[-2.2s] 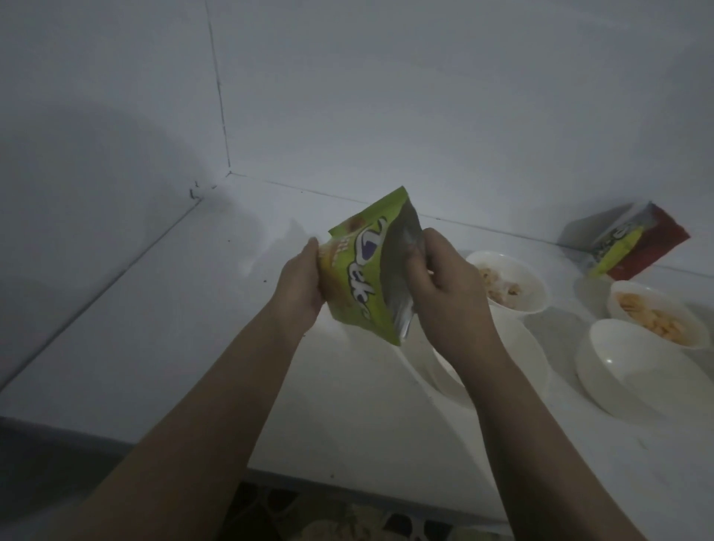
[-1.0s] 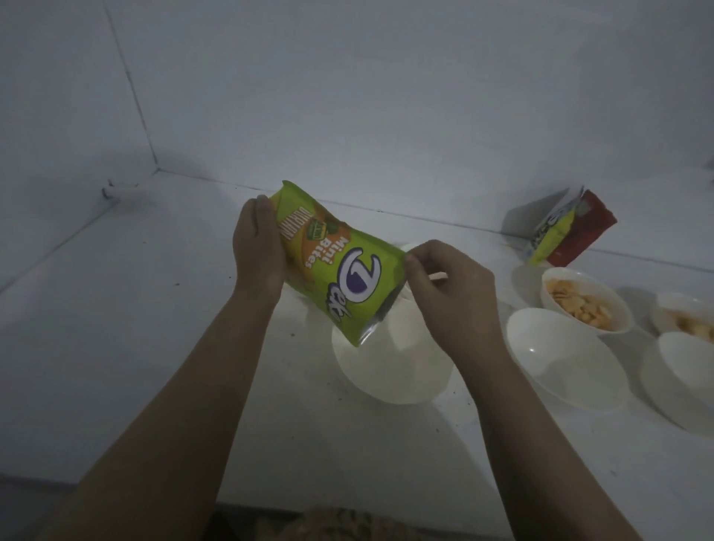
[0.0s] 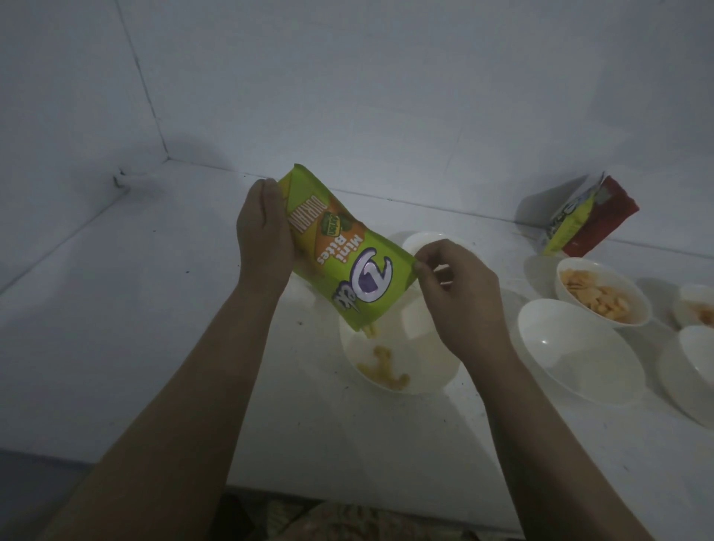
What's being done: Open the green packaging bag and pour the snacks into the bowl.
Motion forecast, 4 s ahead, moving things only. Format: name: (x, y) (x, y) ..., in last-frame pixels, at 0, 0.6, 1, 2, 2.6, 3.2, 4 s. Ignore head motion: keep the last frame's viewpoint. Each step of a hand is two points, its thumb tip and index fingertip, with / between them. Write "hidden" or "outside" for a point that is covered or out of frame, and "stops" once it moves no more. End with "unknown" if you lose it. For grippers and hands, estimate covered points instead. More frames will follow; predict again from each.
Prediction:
green Deka snack bag: (344, 249) (349, 247) (349, 246) (364, 254) (393, 266) (433, 266) (434, 259)
left hand: (268, 183)/(281, 204) (271, 179)/(286, 201) (275, 177)/(285, 204) (309, 177)/(312, 208) (382, 203)/(370, 201) (424, 214)/(422, 212) (419, 260)/(413, 238)
right hand: (420, 263)/(415, 267) (429, 260)/(421, 262) (432, 258)/(424, 261) (426, 265)/(421, 268) (439, 204)/(428, 215) (506, 245)/(465, 236) (469, 232)/(474, 229)

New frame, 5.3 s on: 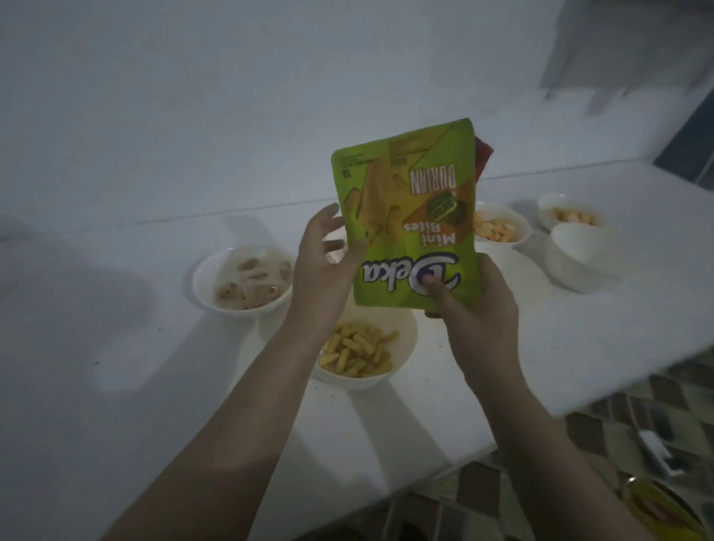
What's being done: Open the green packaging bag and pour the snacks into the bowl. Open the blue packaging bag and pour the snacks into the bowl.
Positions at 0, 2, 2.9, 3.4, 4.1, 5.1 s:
green Deka snack bag: (411, 214) (682, 528) hidden hidden hidden hidden
blue and yellow 360 Kuaci seed bag: (447, 169) (447, 169) (447, 169) (447, 169) (451, 165) (546, 135)
left hand: (365, 230)/(339, 198) (672, 488)/(672, 483) outside (638, 196)/(643, 182) (445, 166)/(434, 165) (573, 118)/(536, 120)
right hand: (426, 272)/(441, 261) outside outside (705, 198)/(702, 188) (469, 163)/(461, 160) (601, 109)/(587, 108)

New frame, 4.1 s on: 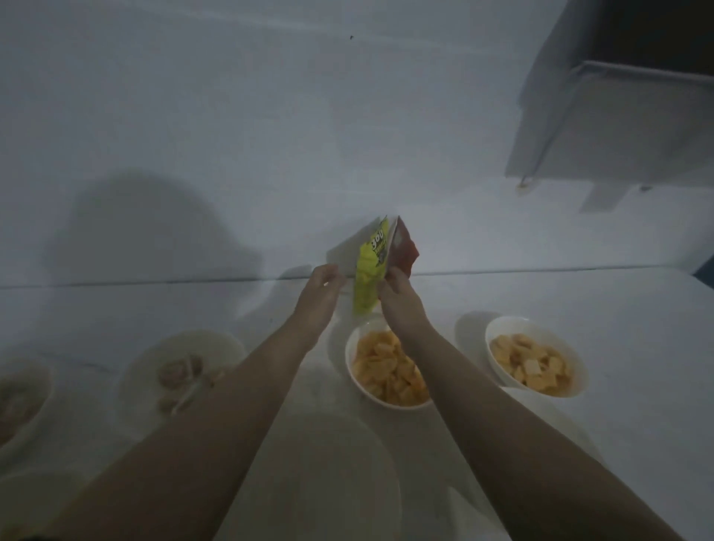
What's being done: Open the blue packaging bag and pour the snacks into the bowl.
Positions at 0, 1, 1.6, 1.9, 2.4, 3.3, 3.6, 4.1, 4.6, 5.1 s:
blue and yellow 360 Kuaci seed bag: (371, 264) (483, 277) outside outside outside outside outside outside outside outside
left hand: (342, 272)/(338, 265) (466, 264)/(433, 245) outside outside outside outside outside outside outside outside
right hand: (375, 274)/(375, 263) (514, 258)/(491, 252) outside outside outside outside outside outside outside outside

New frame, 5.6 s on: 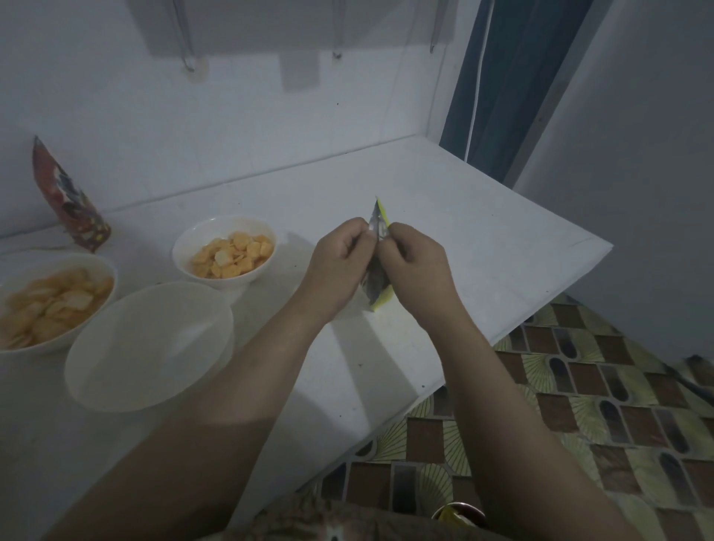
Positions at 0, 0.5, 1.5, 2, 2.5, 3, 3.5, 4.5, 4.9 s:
blue and yellow 360 Kuaci seed bag: (377, 262) (383, 269) (370, 259) (362, 266) (372, 264) (373, 264) (369, 258) (339, 249) (107, 203)
left hand: (374, 231)/(362, 253) (386, 232)/(367, 255) (358, 232)/(344, 252) (366, 237)/(362, 257) (377, 233)/(382, 256) (368, 225)/(362, 250) (346, 217)/(344, 240) (295, 203)/(301, 237) (66, 170)/(93, 180)
right hand: (386, 241)/(401, 260) (383, 244)/(382, 263) (395, 252)/(405, 267) (375, 235)/(379, 257) (380, 213)/(391, 242) (381, 225)/(392, 248) (393, 234)/(401, 234) (371, 233)/(368, 223) (145, 170)/(123, 159)

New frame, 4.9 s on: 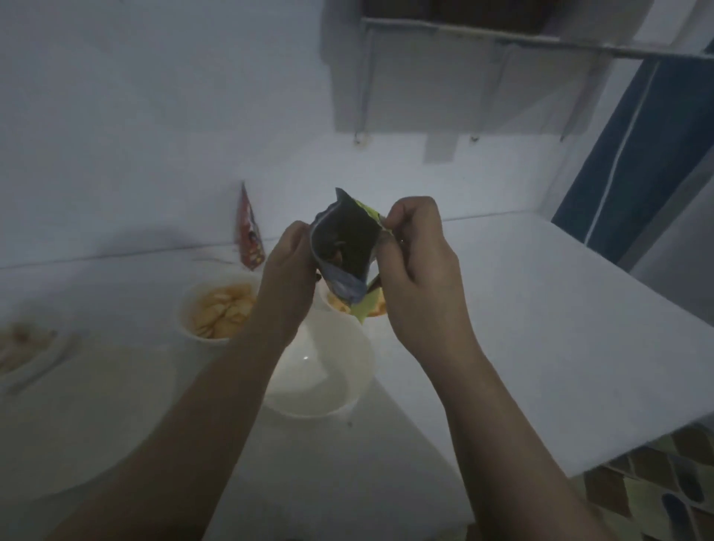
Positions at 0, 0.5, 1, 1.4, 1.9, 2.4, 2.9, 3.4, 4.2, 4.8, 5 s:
blue and yellow 360 Kuaci seed bag: (349, 252) outside outside outside outside outside outside outside stops
right hand: (392, 236)/(388, 228) (43, 242)/(17, 231) outside outside outside (30, 321)/(33, 330) (38, 320)/(36, 332) (58, 335)/(51, 342) (66, 337)/(50, 345) (62, 337)/(47, 345) (70, 336)/(49, 343)

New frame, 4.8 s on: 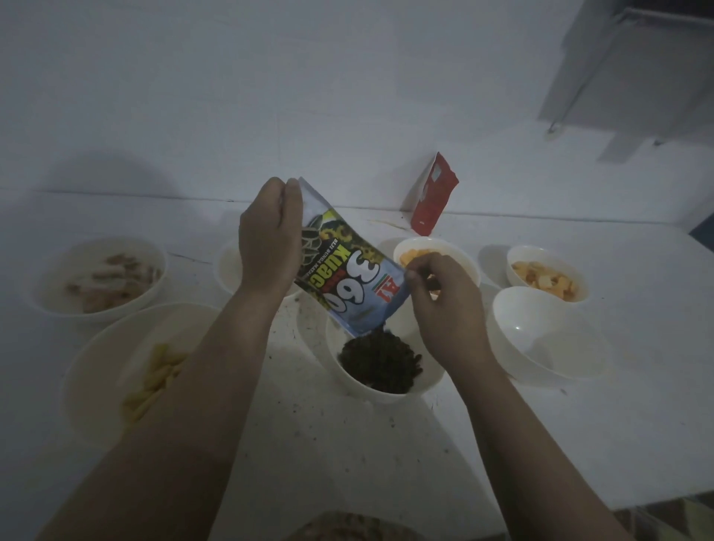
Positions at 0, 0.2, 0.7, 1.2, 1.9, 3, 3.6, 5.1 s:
blue and yellow 360 Kuaci seed bag: (346, 264) (351, 265) (356, 263) (358, 263) (358, 288) (406, 281) (399, 277) (438, 238)
left hand: (291, 181)/(290, 217) (296, 180)/(295, 216) (299, 179)/(298, 214) (307, 178)/(304, 213) (339, 192)/(323, 226) (395, 225)/(391, 227) (386, 217)/(387, 217) (407, 216)/(411, 203)
right hand: (411, 272)/(406, 276) (417, 273)/(413, 275) (422, 268)/(417, 270) (424, 271)/(420, 275) (363, 216)/(362, 232) (466, 256)/(442, 240) (439, 265)/(417, 255) (454, 303)/(473, 290)

